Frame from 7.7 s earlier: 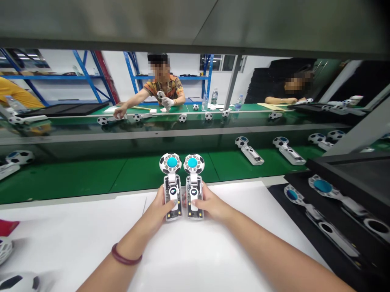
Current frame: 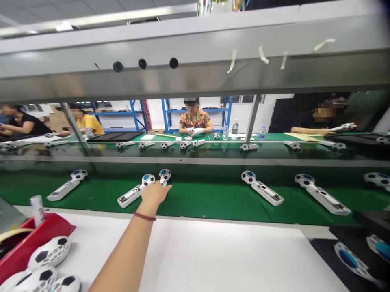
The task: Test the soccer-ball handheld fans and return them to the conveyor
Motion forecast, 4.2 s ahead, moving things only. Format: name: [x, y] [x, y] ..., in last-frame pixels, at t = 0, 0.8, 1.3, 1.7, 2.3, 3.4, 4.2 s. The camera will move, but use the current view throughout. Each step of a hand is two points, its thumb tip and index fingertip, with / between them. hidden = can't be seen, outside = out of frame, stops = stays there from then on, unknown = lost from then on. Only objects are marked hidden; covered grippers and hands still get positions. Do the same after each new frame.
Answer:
white soccer-ball handheld fan: [135, 191] [156, 185] [207, 175] [196, 191] [192, 209] [198, 209] [203, 212]
white soccer-ball handheld fan: [163, 181] [163, 188] [218, 186] [209, 203] [218, 214] [224, 208] [222, 211]
left hand: [168, 185]/[158, 187] [162, 193]/[158, 195] [217, 203]/[216, 186] [202, 197]/[202, 188] [190, 186]/[194, 196] [202, 212]/[199, 208] [210, 220]/[203, 204]

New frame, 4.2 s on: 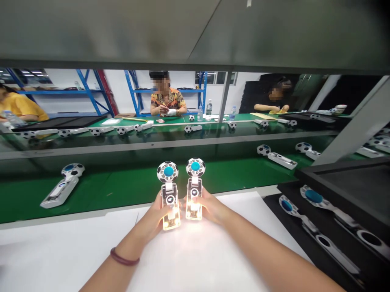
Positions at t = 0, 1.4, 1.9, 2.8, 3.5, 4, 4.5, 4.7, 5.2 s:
white soccer-ball handheld fan: [169, 195] [166, 196] [167, 196] [125, 201] [154, 175] [164, 166] [188, 164] stops
white soccer-ball handheld fan: [194, 190] [189, 192] [189, 192] [205, 184] [210, 167] [210, 164] [225, 156] stops
white soccer-ball handheld fan: [62, 185] [62, 185] [62, 185] [62, 185] [62, 185] [62, 185] [141, 174] [155, 175] [176, 211]
left hand: [177, 202]/[172, 187] [178, 208]/[173, 189] [179, 208]/[174, 189] [148, 203]/[150, 188] unknown
right hand: [189, 199]/[191, 188] [191, 207]/[189, 187] [191, 207]/[189, 187] [215, 183]/[208, 179] unknown

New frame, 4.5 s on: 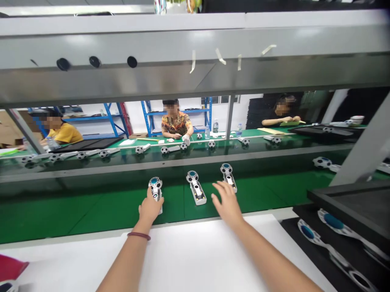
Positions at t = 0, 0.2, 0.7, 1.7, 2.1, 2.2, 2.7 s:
white soccer-ball handheld fan: [156, 194] [170, 196] [192, 233] [201, 241] stops
left hand: [161, 197]/[150, 188] [175, 201]/[163, 186] [194, 248]/[184, 220] [203, 246]/[189, 217] [202, 247]/[189, 217] [202, 246]/[188, 218] [203, 252]/[188, 220]
right hand: [214, 195]/[213, 185] [197, 214]/[196, 196] [194, 224]/[191, 204] stops

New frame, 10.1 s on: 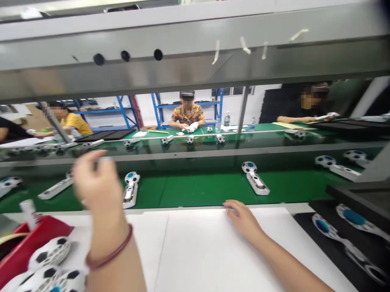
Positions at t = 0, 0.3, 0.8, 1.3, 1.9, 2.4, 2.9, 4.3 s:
white soccer-ball handheld fan: [130, 189] [134, 186] [131, 185] [164, 188] [251, 199] [246, 217] [241, 203] [225, 214]
white soccer-ball handheld fan: [58, 187] [58, 187] [106, 188] [128, 188] hidden [283, 231] [231, 203] [217, 206]
left hand: [110, 165]/[108, 157] [146, 190]/[134, 188] [130, 190]/[123, 189] unknown
right hand: [229, 209]/[223, 206] [227, 210]/[222, 208] [227, 210]/[221, 208] [214, 202]/[211, 195] [243, 206]/[235, 187] [246, 212]/[237, 197] [245, 201]/[239, 187] [226, 229]/[220, 204]

